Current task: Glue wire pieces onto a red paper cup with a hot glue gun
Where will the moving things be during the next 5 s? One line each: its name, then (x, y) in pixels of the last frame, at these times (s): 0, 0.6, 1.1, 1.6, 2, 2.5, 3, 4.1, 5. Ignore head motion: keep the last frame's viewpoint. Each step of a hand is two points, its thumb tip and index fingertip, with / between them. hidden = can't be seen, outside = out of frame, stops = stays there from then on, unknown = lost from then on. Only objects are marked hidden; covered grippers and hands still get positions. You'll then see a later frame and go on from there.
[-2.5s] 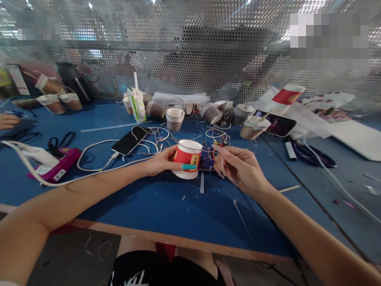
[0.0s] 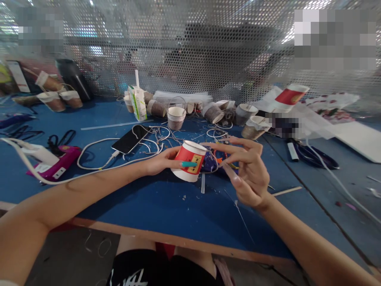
red paper cup: (190, 160) (190, 161) (190, 161) (191, 160) (186, 154) (186, 154) (186, 154) (183, 153) (182, 150)
thin silver wire piece: (213, 157) (212, 157) (214, 157) (209, 160) (205, 162) (205, 159) (203, 158) (202, 156) (200, 156)
left hand: (188, 166)/(195, 155) (187, 166)/(195, 154) (187, 166)/(194, 155) (186, 171)/(195, 149) (189, 170)/(190, 142) (189, 170)/(189, 142) (188, 170)/(189, 143) (180, 160)/(189, 149) (177, 154)/(189, 146)

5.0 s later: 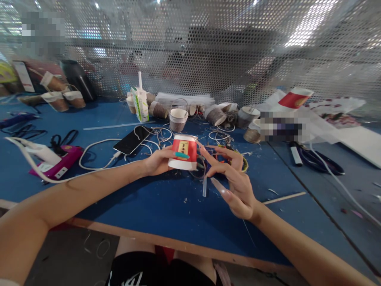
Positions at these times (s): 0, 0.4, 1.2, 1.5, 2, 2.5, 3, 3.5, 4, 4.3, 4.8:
red paper cup: (184, 153) (184, 153) (184, 155) (184, 156) (184, 157) (184, 156) (185, 157) (185, 158) (184, 149) (181, 145) (181, 145)
thin silver wire piece: (202, 159) (201, 158) (199, 160) (199, 161) (199, 162) (199, 162) (199, 162) (200, 163) (198, 167) (195, 169) (195, 169)
left hand: (179, 157)/(191, 149) (177, 156)/(190, 151) (173, 154)/(190, 156) (174, 154)/(190, 157) (174, 154)/(190, 157) (173, 154)/(190, 158) (174, 154)/(190, 158) (176, 157)/(191, 157) (191, 164)/(188, 133) (191, 159)/(183, 127) (190, 159)/(183, 134)
right hand: (216, 186)/(206, 178) (219, 180)/(211, 177) (227, 176)/(220, 177) (221, 180)/(215, 176) (218, 179)/(213, 175) (220, 179)/(218, 178) (220, 178)/(218, 177) (224, 177)/(222, 177) (214, 183)/(205, 173) (211, 187)/(201, 176) (213, 189)/(204, 182)

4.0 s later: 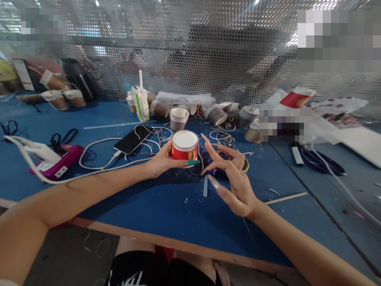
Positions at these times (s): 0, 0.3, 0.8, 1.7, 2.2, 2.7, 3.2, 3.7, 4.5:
red paper cup: (185, 149) (182, 144) (182, 145) (185, 148) (189, 161) (189, 161) (187, 155) (183, 154) (184, 152)
thin silver wire piece: (199, 167) (196, 169) (196, 169) (199, 166) (204, 158) (204, 159) (202, 156) (200, 162) (196, 147)
left hand: (192, 164)/(189, 133) (192, 159)/(185, 127) (191, 159)/(184, 134) (191, 166)/(188, 137) (186, 180)/(199, 149) (185, 179)/(197, 150) (184, 165)/(193, 152) (184, 165)/(192, 144) (184, 162)/(189, 145)
right hand: (215, 184)/(207, 173) (212, 188)/(202, 176) (214, 189)/(206, 182) (229, 180)/(218, 180) (235, 163)/(228, 167) (245, 164)/(233, 172) (228, 163)/(223, 154) (225, 166)/(221, 157) (224, 173)/(217, 160)

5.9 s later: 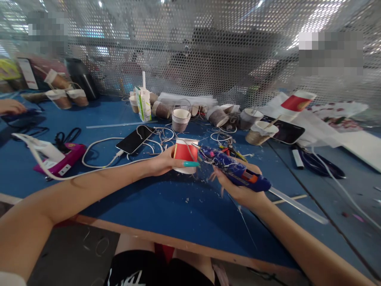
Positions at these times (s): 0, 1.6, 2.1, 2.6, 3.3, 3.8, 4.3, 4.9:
blue hot glue gun: (233, 169) hidden hidden (235, 173) (238, 174) (240, 173) (241, 171) (242, 168)
thin silver wire piece: (190, 149) (188, 152) (186, 152) (182, 153) (180, 154) (180, 154) (178, 153) (178, 151)
left hand: (188, 165)/(192, 153) (191, 171)/(193, 157) (190, 169)/(193, 156) (188, 170)/(193, 155) (186, 169)/(192, 154) (185, 167)/(193, 153) (183, 165)/(191, 151) (181, 164)/(194, 143)

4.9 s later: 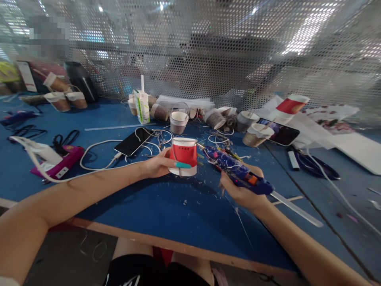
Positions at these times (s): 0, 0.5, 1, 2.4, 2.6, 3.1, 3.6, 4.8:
blue hot glue gun: (238, 170) (237, 164) (214, 164) (210, 167) stops
thin silver wire piece: (175, 153) (177, 151) (179, 150) (208, 157) (208, 157) (205, 159) (202, 160) (208, 154)
left hand: (179, 166)/(192, 145) (181, 161)/(188, 143) (185, 159)/(186, 143) (190, 168)/(194, 151) (189, 168)/(193, 151) (193, 166)/(189, 147) (194, 165)/(188, 147) (193, 169)/(193, 149)
right hand: (218, 172)/(230, 183) (223, 163)/(232, 174) (206, 175)/(223, 160) (233, 164)/(231, 169) (231, 161)/(231, 169) (222, 172)/(220, 175) (221, 169)/(216, 172) (217, 151)/(224, 146)

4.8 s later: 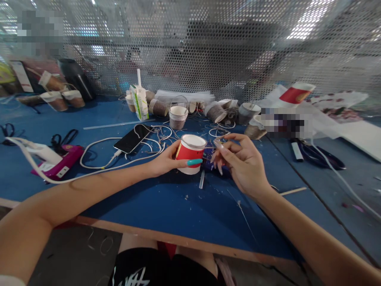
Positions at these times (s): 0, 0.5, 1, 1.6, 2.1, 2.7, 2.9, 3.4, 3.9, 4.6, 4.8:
red paper cup: (190, 154) (192, 157) (193, 159) (192, 165) (189, 155) (190, 160) (192, 160) (193, 161) (192, 161) stops
thin silver wire piece: (209, 148) (210, 149) (211, 151) (208, 153) (207, 145) (207, 146) (208, 148) (206, 148) (202, 147) stops
left hand: (193, 164)/(193, 144) (192, 166)/(196, 148) (189, 166)/(198, 151) (189, 165)/(197, 150) (181, 144)/(197, 151) (187, 165)/(198, 155) (187, 166)/(198, 155) (188, 169)/(200, 156) (186, 168)/(197, 155) (185, 166)/(198, 151) (185, 167)/(197, 152)
right hand: (218, 145)/(225, 140) (218, 144)/(223, 139) (218, 145)/(223, 141) (216, 146)/(219, 143) (217, 144)/(218, 143) (215, 145)/(218, 143) (215, 145)/(216, 144) (213, 145)/(214, 145) (230, 140)/(232, 143) (246, 152)/(230, 168) (245, 144)/(234, 163)

